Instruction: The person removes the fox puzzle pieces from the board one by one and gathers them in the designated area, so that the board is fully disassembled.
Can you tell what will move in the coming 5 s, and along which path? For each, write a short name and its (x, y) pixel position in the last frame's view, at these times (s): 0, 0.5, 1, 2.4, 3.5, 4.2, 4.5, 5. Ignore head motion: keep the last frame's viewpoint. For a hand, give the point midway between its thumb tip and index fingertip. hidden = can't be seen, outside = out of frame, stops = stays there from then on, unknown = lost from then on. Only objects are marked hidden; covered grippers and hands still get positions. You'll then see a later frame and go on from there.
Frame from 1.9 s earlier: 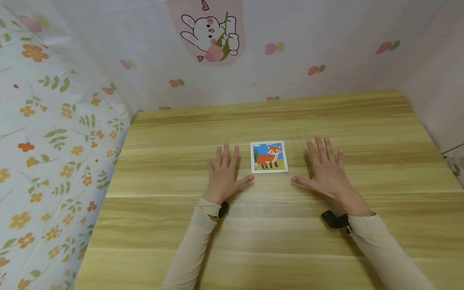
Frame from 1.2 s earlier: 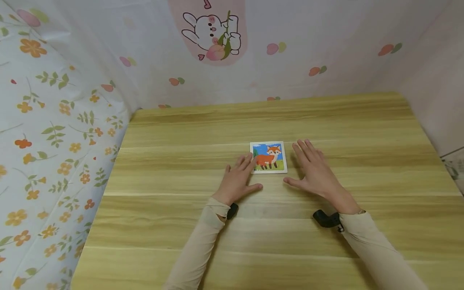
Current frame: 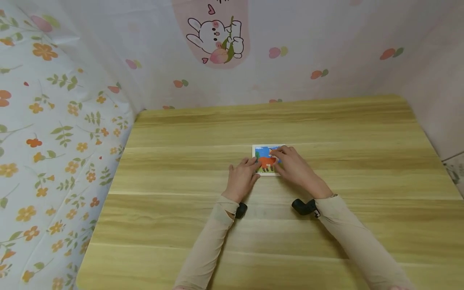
blue sky and green bush puzzle piece: (259, 152) (259, 152) (259, 152) (259, 152) (259, 152) (260, 152) (262, 150) (287, 147)
right hand: (275, 159) (270, 154) (268, 152) (266, 152) (267, 151) (264, 152) (266, 150) (294, 147)

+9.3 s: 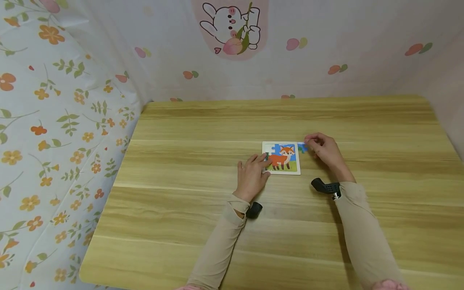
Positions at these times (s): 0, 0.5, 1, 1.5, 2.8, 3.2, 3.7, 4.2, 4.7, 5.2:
right hand: (309, 139) (310, 140) (310, 138) (297, 141) (286, 149) stops

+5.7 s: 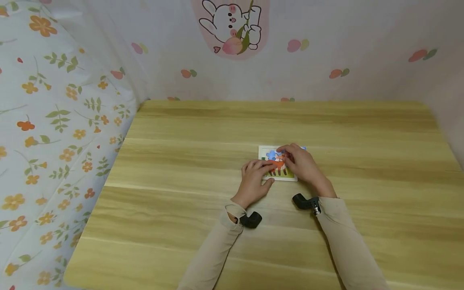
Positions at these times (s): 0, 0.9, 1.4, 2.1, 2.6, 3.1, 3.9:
blue sky and fox ear puzzle piece: (275, 155) (272, 157) (299, 149) (321, 151) (318, 151) stops
right hand: (284, 155) (279, 157) (307, 148) (329, 149) (325, 149) stops

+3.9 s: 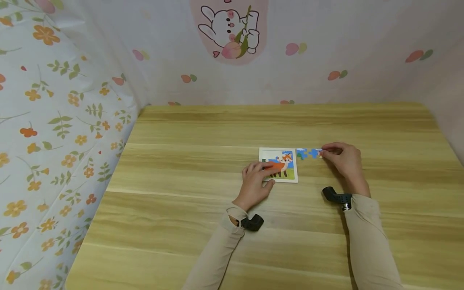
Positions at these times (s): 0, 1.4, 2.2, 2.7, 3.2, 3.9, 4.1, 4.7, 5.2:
right hand: (326, 151) (329, 149) (296, 158) stops

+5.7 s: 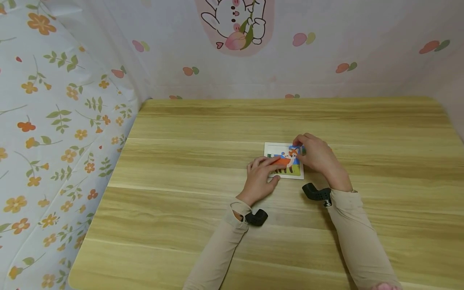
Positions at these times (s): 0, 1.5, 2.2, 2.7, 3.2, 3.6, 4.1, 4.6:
fox face puzzle piece: (295, 151) (329, 143) (343, 146) (341, 149) (338, 150) stops
right hand: (299, 151) (335, 142) (348, 145) (346, 149) (343, 149) (343, 149) (342, 149) (346, 146)

